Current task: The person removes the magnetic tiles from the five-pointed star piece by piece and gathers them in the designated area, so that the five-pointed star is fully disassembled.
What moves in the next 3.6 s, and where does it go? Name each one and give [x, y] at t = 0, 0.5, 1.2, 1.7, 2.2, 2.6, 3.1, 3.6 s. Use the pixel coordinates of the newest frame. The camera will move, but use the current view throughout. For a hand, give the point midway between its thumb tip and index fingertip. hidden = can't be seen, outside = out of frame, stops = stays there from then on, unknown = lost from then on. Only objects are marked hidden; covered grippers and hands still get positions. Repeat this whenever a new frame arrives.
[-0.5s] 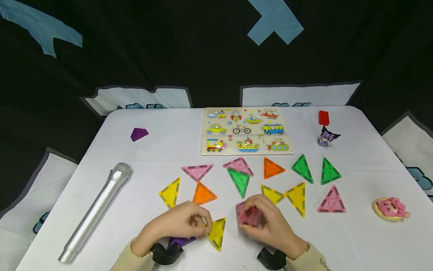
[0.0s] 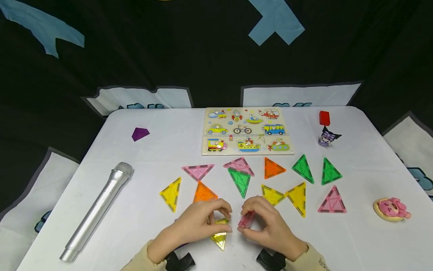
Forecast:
pink triangular magnetic tile: [245, 221] [243, 219] [238, 220] [238, 225] [237, 228] [231, 214] [241, 213] hidden
pink triangular magnetic tile: [248, 219] [247, 217] [243, 216] [240, 208] [257, 191] [265, 193] [258, 240] hidden
left hand: [226, 221] [235, 226] [228, 209] [225, 212] [226, 226] [221, 211] [230, 209] unknown
right hand: [235, 220] [233, 221] [233, 217] [238, 211] [255, 192] [266, 195] [257, 234] unknown

